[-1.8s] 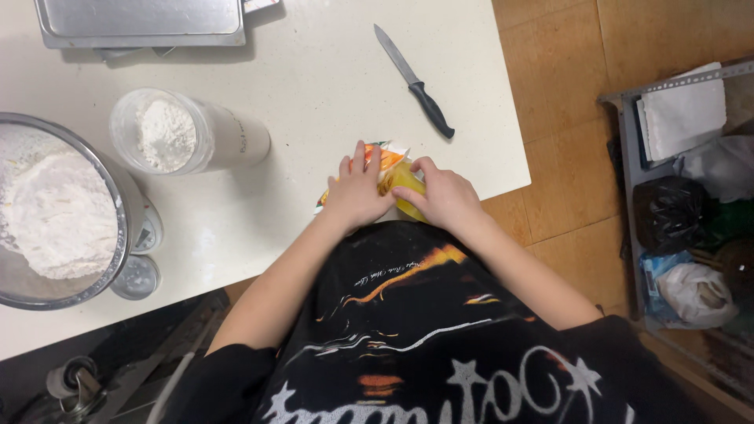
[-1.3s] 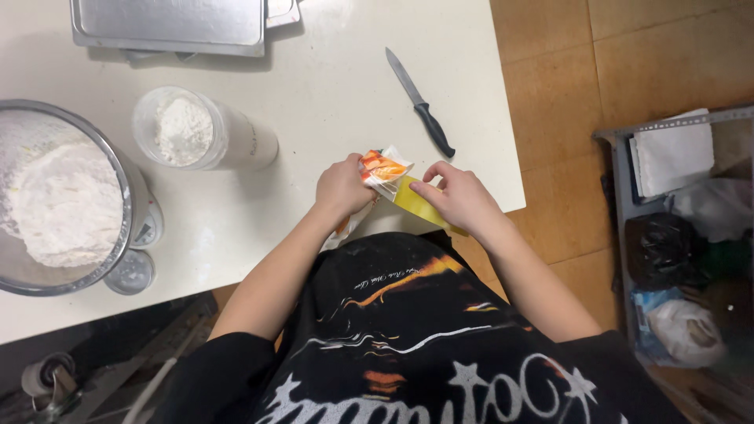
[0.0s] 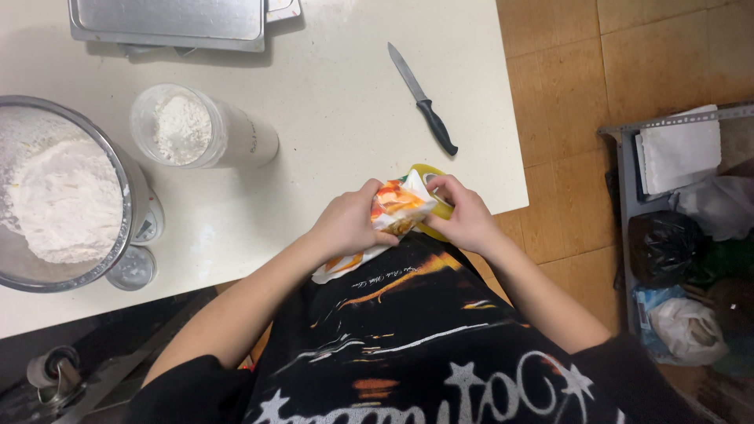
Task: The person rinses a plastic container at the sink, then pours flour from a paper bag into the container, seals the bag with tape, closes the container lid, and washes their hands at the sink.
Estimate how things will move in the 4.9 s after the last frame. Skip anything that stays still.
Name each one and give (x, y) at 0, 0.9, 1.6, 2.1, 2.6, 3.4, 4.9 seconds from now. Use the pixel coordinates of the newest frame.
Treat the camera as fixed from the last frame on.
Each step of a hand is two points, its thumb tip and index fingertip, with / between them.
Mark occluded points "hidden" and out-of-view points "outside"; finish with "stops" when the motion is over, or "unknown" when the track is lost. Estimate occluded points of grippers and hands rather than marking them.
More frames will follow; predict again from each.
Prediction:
white and orange flour bag: (375, 224) (394, 228) (380, 205) (368, 213) (352, 209) (330, 200) (348, 204)
yellow tape roll: (434, 200) (418, 122) (454, 217) (462, 217) (419, 190) (384, 156) (384, 156)
black-handled knife: (423, 101) (423, 101) (423, 101) (423, 101) (423, 101) (431, 171) (390, 101)
left hand: (396, 247)/(378, 192) (410, 244)/(404, 205) (402, 194)/(401, 172) (387, 210)/(388, 186) (376, 166)/(386, 174) (360, 185)/(350, 166) (343, 176)/(337, 157)
right hand: (427, 216)/(433, 191) (424, 112)/(403, 118) (495, 279)/(466, 255) (493, 261)/(479, 236) (423, 204)/(418, 181) (441, 187)/(426, 183) (349, 141)/(326, 123)

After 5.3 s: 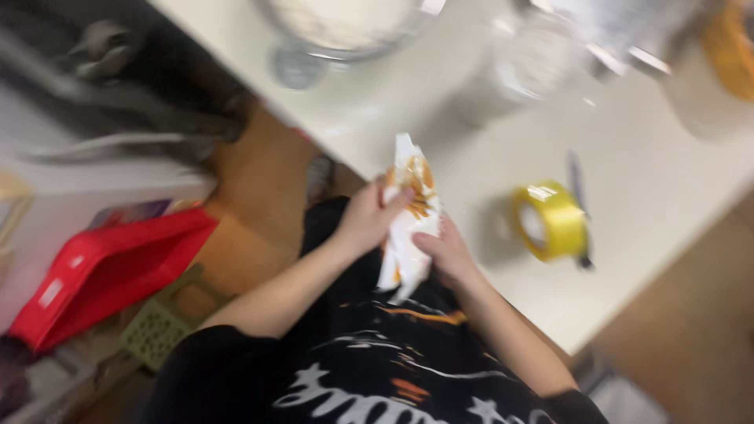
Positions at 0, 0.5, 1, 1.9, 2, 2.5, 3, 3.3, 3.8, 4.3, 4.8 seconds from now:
white and orange flour bag: (410, 219) (335, 214) (305, 227) hidden hidden hidden hidden hidden hidden hidden hidden
tall flour container with pale label: (518, 71) (518, 71) (518, 71) (518, 71) (518, 71) (518, 71) (518, 71) (518, 71) (518, 100) (463, 215) (384, 248)
silver metal screw lid: (297, 65) (297, 65) (297, 65) (297, 65) (312, 65) (422, 217) (597, 54) (588, 59) (549, 92) (521, 227) (387, 287)
left hand: (411, 192)/(410, 179) (287, 151)/(304, 161) (313, 122)/(325, 129) (345, 128)/(322, 73) (346, 112)/(325, 51) (432, 214)/(442, 178) (405, 189)/(416, 173) (363, 171)/(375, 156) (370, 160)/(383, 156) (406, 151)/(445, 198) (400, 190)/(391, 236)
right hand: (414, 238)/(406, 207) (330, 214)/(339, 200) (293, 225)/(314, 213) (385, 222)/(362, 226) (393, 220)/(381, 217) (412, 236)/(457, 181) (584, 101)/outside (579, 108)/(603, 15) (540, 154)/(575, 67) (471, 296)/(548, 200) (397, 344)/(370, 266)

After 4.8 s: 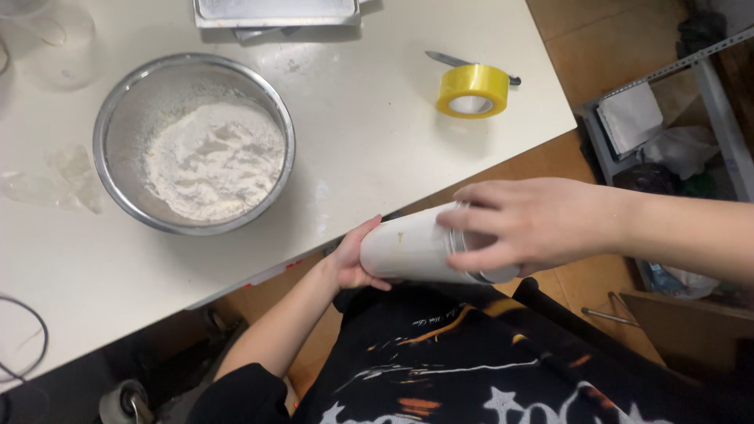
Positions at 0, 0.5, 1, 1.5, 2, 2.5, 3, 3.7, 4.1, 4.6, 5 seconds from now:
tall flour container with pale label: (426, 245) (483, 247) (558, 243) (579, 296) (505, 327) (530, 386) (483, 326) (489, 327) (506, 336) (457, 258) (394, 210)
silver metal screw lid: (483, 241) (612, 259) (678, 219) (753, 338) (625, 337) outside (614, 416) (608, 364) (564, 291) (514, 237) (408, 205)
left hand: (374, 215)/(408, 240) (378, 234)/(412, 227) (452, 254)/(463, 234) (453, 262)/(485, 259) (401, 336)/(401, 297) (431, 288)/(478, 282) (386, 312)/(416, 277) (393, 324)/(404, 282) (485, 397)/(447, 358) (431, 311)/(395, 291) (423, 395)/(409, 396)
right hand: (509, 266)/(444, 258) (567, 261)/(547, 246) (607, 221)/(597, 181) (665, 315)/(647, 297) (570, 304)/(548, 261) outside (541, 334)/(518, 320) (555, 309)/(537, 280) (519, 247)/(505, 264) (500, 244)/(485, 221) (409, 216)/(410, 195)

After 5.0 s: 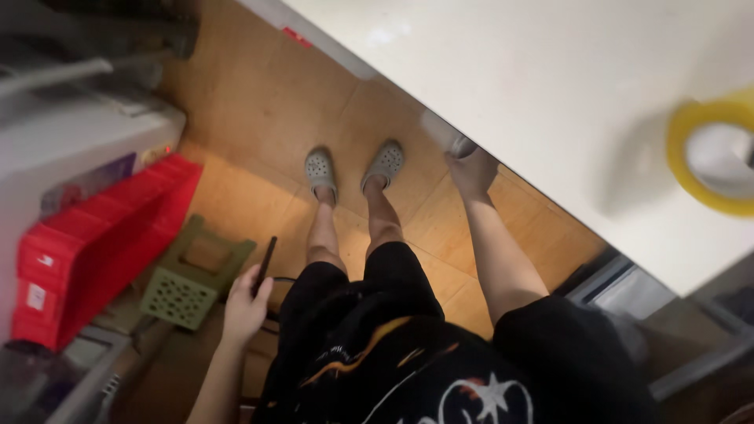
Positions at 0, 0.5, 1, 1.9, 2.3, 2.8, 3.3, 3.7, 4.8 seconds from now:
tall flour container with pale label: (445, 132) (440, 142) (432, 158) hidden hidden hidden hidden hidden hidden
left hand: (269, 279)/(259, 265) (278, 281)/(268, 266) (165, 161)/(169, 161) outside outside (70, 68)/(70, 81) (214, 153)/(217, 158) (321, 217)/(344, 201) (433, 51)/(432, 14)
right hand: (445, 153)/(471, 138) (453, 109)/(472, 91) (259, 152)/(283, 125) outside (142, 46)/(183, 29) (152, 89)/(198, 83) (342, 214)/(353, 204) (405, 306)/(403, 299) (340, 242)/(341, 235)

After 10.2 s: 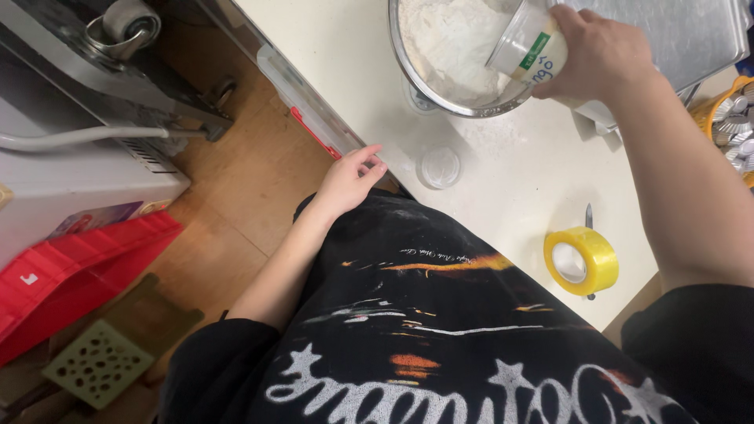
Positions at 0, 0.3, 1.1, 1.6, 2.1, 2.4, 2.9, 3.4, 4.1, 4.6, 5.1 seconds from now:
cornstarch container with green-marked label: (550, 61) (550, 58) (553, 54) (555, 55) (557, 56) (556, 61) (560, 63) (562, 71) (564, 77) (564, 75) (584, 121)
left hand: (382, 169)/(379, 147) (384, 167)/(380, 146) (386, 167)/(382, 147) (385, 168)/(382, 147) (385, 167)/(382, 147) (384, 168)/(381, 148) (384, 167)/(381, 148) (385, 166)/(383, 147) (388, 167)/(385, 148) (387, 166)/(385, 146) (435, 183)/(444, 153)
right hand: (537, 101)/(557, 18) (538, 92)/(562, 4) (537, 96)/(570, 3) (537, 96)/(574, 0) (541, 96)/(572, 6) (541, 99)/(571, 10) (544, 101)/(571, 21) (547, 106)/(574, 27) (548, 112)/(574, 35) (549, 110)/(579, 29) (540, 146)/(604, 95)

